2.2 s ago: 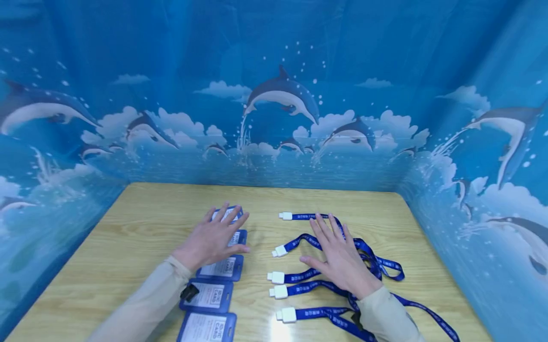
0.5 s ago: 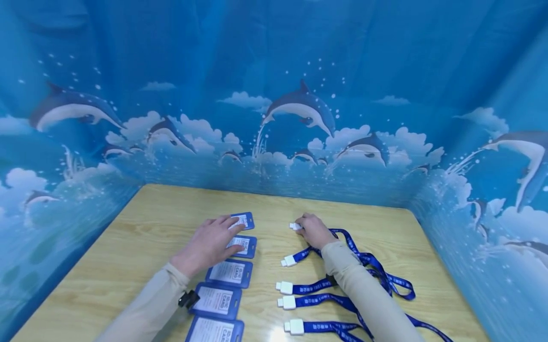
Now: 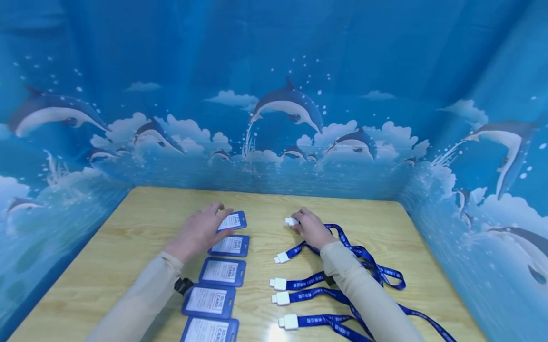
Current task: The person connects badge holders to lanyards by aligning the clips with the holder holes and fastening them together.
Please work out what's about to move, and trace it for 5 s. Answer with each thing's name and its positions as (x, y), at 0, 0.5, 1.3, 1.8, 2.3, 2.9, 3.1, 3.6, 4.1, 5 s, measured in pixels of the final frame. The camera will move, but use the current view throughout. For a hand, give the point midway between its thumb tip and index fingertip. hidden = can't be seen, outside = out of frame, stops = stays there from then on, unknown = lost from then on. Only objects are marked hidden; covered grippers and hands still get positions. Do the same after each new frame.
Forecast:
blue badge holder: (231, 221) (233, 221) (232, 221) (236, 222) (239, 223) (243, 224) (244, 224) (246, 224) (248, 224) hidden
blue lanyard with white clip: (291, 221) (294, 221) (292, 222) (289, 222) (286, 223) (285, 224) (284, 224) (282, 224) (281, 224) (277, 226)
left hand: (233, 221) (237, 226) (239, 233) (242, 235) (245, 236) (248, 238) (250, 238) unknown
right hand: (291, 222) (293, 222) (291, 223) (288, 223) (285, 224) (284, 225) (283, 225) (281, 225) (281, 225) (277, 227)

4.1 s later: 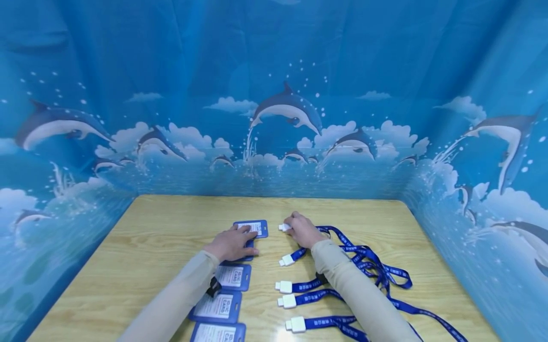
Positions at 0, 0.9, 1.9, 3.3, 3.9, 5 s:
blue lanyard with white clip: (287, 259) (287, 259) (287, 259) (287, 259) (287, 259) (293, 241)
right hand: (284, 228) (280, 229) (278, 229) (289, 220) (288, 259) (293, 243)

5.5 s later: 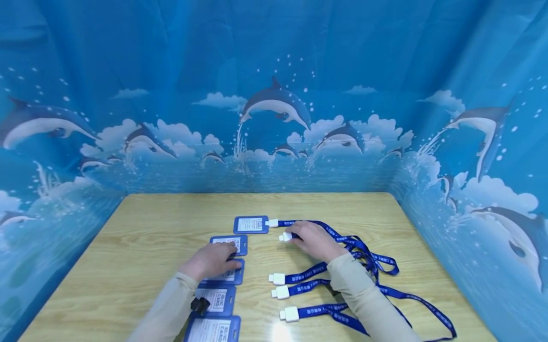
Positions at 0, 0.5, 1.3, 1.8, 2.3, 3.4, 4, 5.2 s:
blue badge holder: (229, 244) (234, 245) (236, 246) (238, 246) (239, 246) (243, 248) hidden hidden
blue lanyard with white clip: (286, 237) (283, 239) (283, 241) (282, 241) (278, 242) stops
left hand: (238, 257) (242, 259) (244, 261) (247, 263) (248, 263) (252, 265) unknown
right hand: (287, 237) (283, 240) (282, 242) (281, 242) (277, 244) stops

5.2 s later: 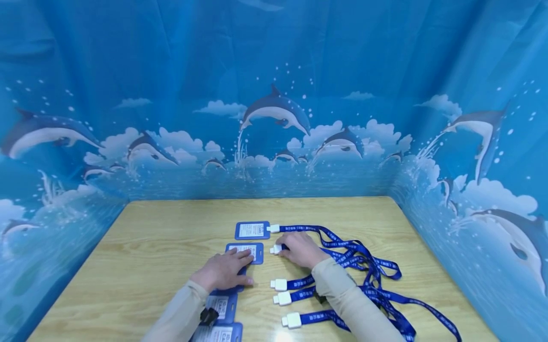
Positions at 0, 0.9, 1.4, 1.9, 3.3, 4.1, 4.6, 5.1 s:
blue badge holder: hidden hidden (247, 252) (247, 251) (255, 240) stops
blue badge holder: (231, 291) (231, 291) (231, 291) (231, 291) (231, 291) (233, 279) (231, 275) (233, 274)
blue lanyard with white clip: (280, 284) (280, 284) (280, 284) (280, 284) (280, 284) (279, 278) (281, 269) (281, 267)
right hand: (276, 250) (272, 250) (271, 252) (270, 251) (284, 269) (278, 281) (280, 271) (280, 268)

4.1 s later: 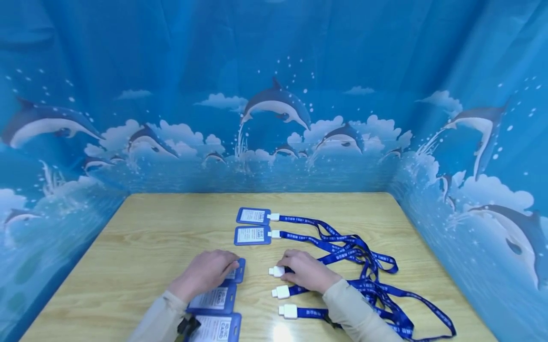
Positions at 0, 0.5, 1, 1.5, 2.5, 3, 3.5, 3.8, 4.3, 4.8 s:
blue badge holder: (233, 271) (231, 267) (232, 266) (236, 265) (242, 263) stops
blue lanyard with white clip: (277, 271) (279, 262) (280, 260) (279, 261) (280, 259) (279, 259) (279, 259) (279, 259) (277, 258) (275, 259)
left hand: (239, 263) (233, 280) (237, 281) (241, 281) (249, 280) stops
right hand: (277, 274) (279, 264) (279, 262) (279, 262) (279, 261) (278, 261) (278, 261) (278, 260) (277, 260) (274, 261)

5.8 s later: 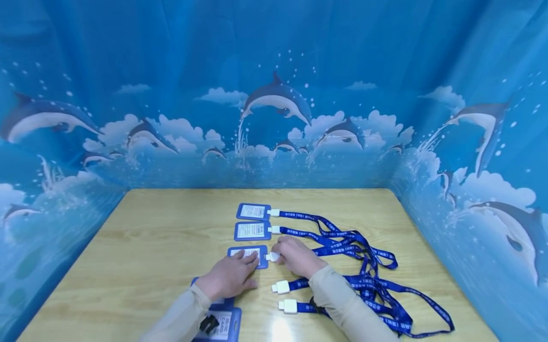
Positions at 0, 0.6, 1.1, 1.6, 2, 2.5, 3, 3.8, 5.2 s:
blue badge holder: (222, 301) (222, 301) (222, 301) (222, 301) (222, 301) (225, 294) (226, 288) (243, 283) (246, 277)
blue lanyard with white clip: (282, 287) (282, 287) (282, 287) (280, 285) (279, 283) (285, 267) (286, 263) (286, 265) (284, 271)
left hand: (259, 273) (263, 271) (263, 263) (255, 256) (243, 273) (232, 290) (229, 300) (247, 297) (254, 293)
right hand: (273, 259) (272, 255) (278, 241) (279, 282) (278, 286) (284, 268) (286, 264) (286, 267) (282, 274)

